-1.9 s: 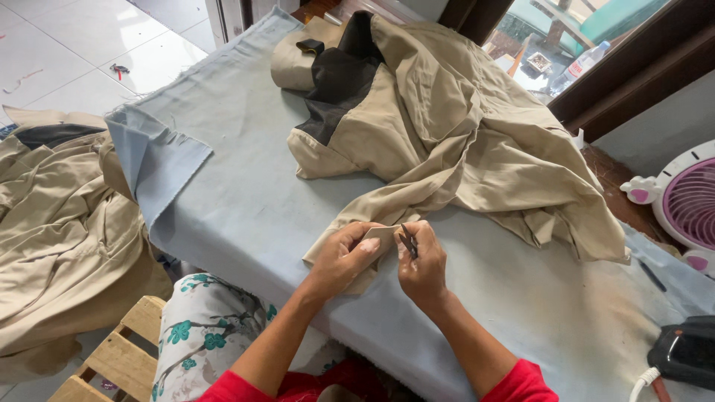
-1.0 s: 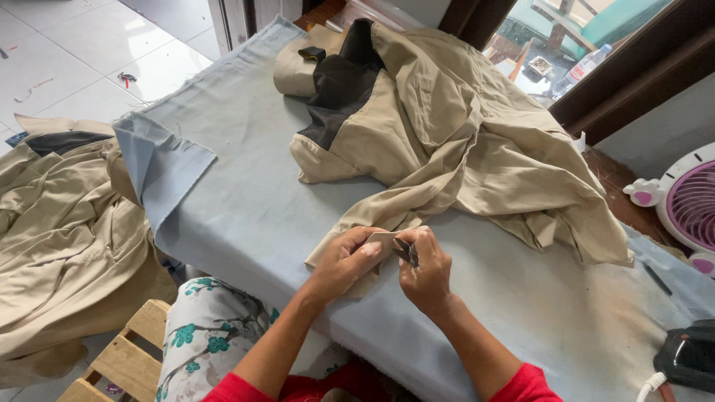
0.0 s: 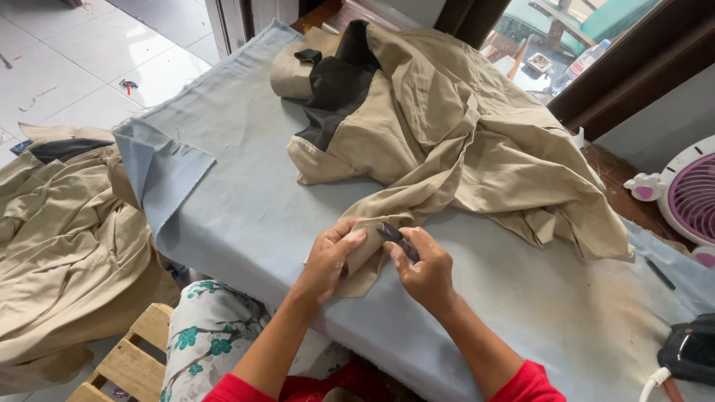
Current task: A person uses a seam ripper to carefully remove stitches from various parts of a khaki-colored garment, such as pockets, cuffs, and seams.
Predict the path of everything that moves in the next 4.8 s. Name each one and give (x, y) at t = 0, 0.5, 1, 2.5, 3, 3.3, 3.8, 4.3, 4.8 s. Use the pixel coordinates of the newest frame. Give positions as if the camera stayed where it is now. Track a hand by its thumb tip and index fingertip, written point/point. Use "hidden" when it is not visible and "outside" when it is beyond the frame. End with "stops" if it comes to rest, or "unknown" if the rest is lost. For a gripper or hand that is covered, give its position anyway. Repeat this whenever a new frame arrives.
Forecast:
small black thread snips: (400, 241) (409, 240) (427, 246) (431, 231) (420, 229) (407, 250) (398, 244) (398, 247) (402, 257)
left hand: (364, 232)/(370, 222) (368, 236)/(376, 227) (387, 251)/(394, 241) (313, 188)/(326, 199) (325, 200)/(333, 193) (324, 202)/(339, 199) (350, 221)/(371, 228) (372, 243)/(365, 231) (367, 246)/(360, 235)
right hand: (386, 244)/(396, 238) (396, 240)/(402, 238) (414, 233)/(408, 238) (407, 234)/(404, 226) (402, 233)/(403, 227) (387, 236)/(387, 228) (380, 239)/(378, 234) (392, 246)/(388, 244) (396, 257)/(390, 264)

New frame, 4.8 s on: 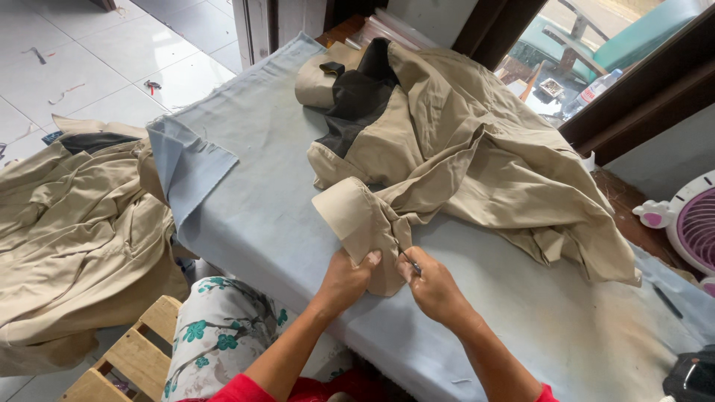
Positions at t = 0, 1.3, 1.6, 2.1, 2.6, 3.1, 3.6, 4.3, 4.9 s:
small black thread snips: (412, 265) (403, 256) (414, 253) (417, 256) (406, 261) (404, 239) (374, 291) (414, 249) (402, 246)
left hand: (380, 251)/(373, 241) (374, 245)/(371, 234) (381, 245)/(380, 234) (385, 247)/(393, 244) (372, 231)/(378, 238) (375, 231)/(378, 237) (355, 227)/(368, 227) (390, 245)/(379, 240) (366, 230)/(368, 251)
right hand: (406, 265)/(400, 271) (402, 259)/(395, 247) (401, 258)/(405, 237) (393, 254)/(397, 244) (384, 254)/(389, 247) (385, 235)/(385, 237) (355, 293)/(359, 299) (395, 236)/(396, 238) (385, 236)/(383, 240)

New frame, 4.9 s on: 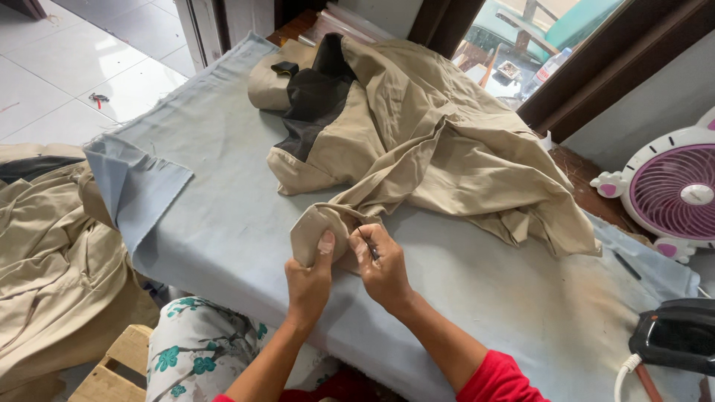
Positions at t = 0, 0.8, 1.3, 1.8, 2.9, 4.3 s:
small black thread snips: (371, 247) (366, 252) (358, 271) (364, 249) (358, 246) (359, 256)
left hand: (333, 235)/(338, 256) (328, 232)/(334, 246) (296, 219)/(305, 217) (297, 223)/(305, 219) (312, 229)/(323, 229) (340, 250)/(347, 273)
right hand: (354, 238)/(351, 243) (348, 246)/(348, 248) (342, 276)/(344, 264) (349, 249)/(355, 240) (348, 246)/(350, 241) (359, 244)/(349, 242)

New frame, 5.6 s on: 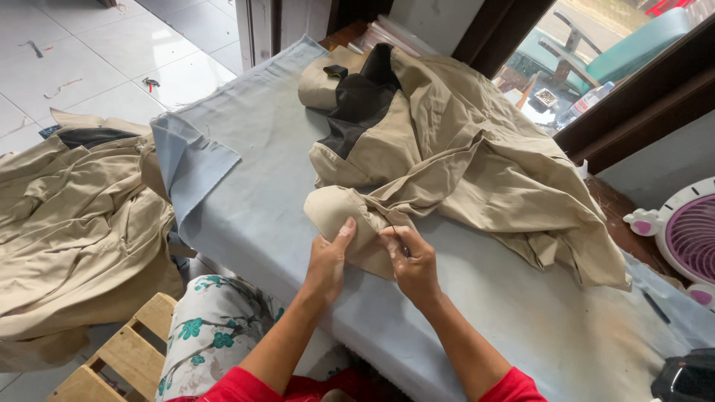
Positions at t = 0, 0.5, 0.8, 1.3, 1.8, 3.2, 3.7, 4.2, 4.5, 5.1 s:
small black thread snips: (402, 245) (403, 250) (419, 228) (427, 231) (378, 301) (403, 309) (431, 238) (438, 239) (409, 273) (409, 270)
left hand: (357, 218)/(360, 216) (340, 211)/(345, 209) (328, 209)/(336, 205) (356, 213)/(365, 221) (334, 217)/(358, 218) (326, 215)/(354, 206) (334, 214)/(358, 212) (362, 224)/(372, 226) (360, 227)/(373, 229) (381, 236)/(382, 228)
right hand: (385, 236)/(380, 234) (378, 243)/(381, 240) (398, 231)/(419, 216) (408, 226)/(414, 220) (373, 288)/(350, 268) (384, 300)/(372, 300) (402, 241)/(403, 244) (410, 237)/(407, 239) (395, 265)/(391, 255) (407, 269)/(401, 267)

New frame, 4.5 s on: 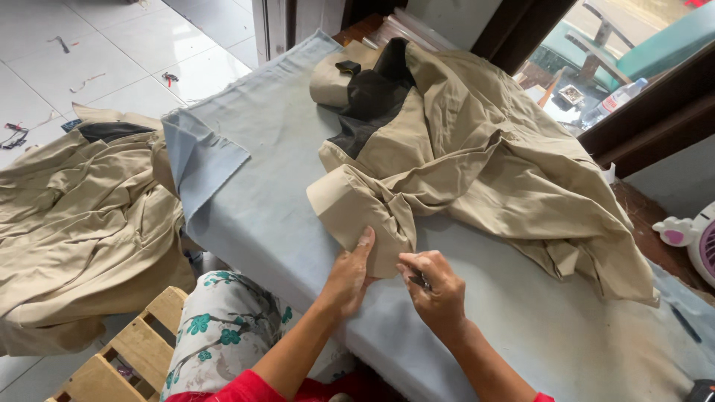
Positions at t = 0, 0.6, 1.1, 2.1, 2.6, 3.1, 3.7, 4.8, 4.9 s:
small black thread snips: (420, 278) (421, 274) (427, 269) (420, 273) (421, 267) (421, 268) (420, 268) (426, 286) (446, 264)
left hand: (370, 229)/(384, 231) (392, 239)/(394, 230) (385, 236)/(387, 223) (393, 241)/(389, 228) (396, 242)/(393, 231) (395, 239)/(392, 231) (394, 239)/(391, 230) (398, 245)/(398, 240) (402, 244)/(400, 240)
right hand: (405, 269)/(402, 259) (419, 273)/(412, 271) (417, 273)/(424, 259) (411, 276)/(423, 290) (410, 270)/(425, 291) (411, 272)/(426, 294) (409, 271)/(425, 294) (404, 272)/(400, 275) (423, 255)/(424, 244)

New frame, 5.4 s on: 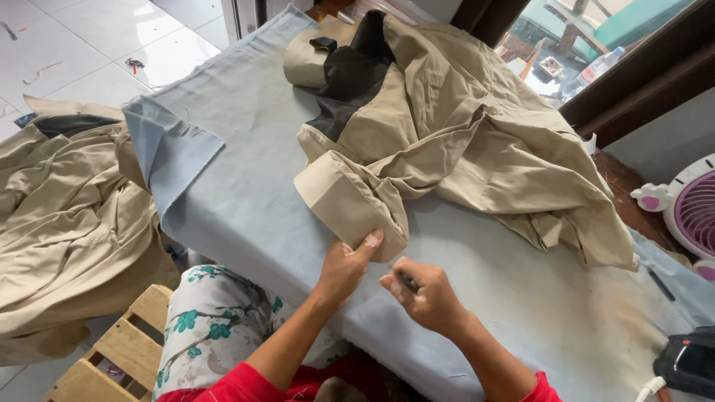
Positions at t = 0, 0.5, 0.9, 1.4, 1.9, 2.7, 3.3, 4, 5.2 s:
khaki shirt with dark lining: (455, 140) (452, 140) (451, 139) (453, 139) (457, 139) (452, 140) (441, 142) (438, 143) (427, 136)
small black thread snips: (408, 281) (415, 255) (413, 252) (401, 254) (433, 230) (458, 250) (435, 316) (482, 288) (523, 269)
left hand: (382, 231)/(380, 219) (381, 229)/(381, 219) (384, 229)/(383, 226) (386, 236)/(391, 241) (398, 250)/(398, 239) (411, 171)/(406, 184) (361, 199)/(344, 236) (365, 204)/(372, 212) (276, 83)/(279, 100)
right hand: (386, 278)/(397, 289) (402, 258)/(409, 267) (404, 249)/(408, 264) (392, 249)/(398, 245) (406, 236)/(413, 232) (439, 269)/(443, 263) (400, 300)/(420, 284) (483, 273)/(463, 255) (505, 260)/(495, 262)

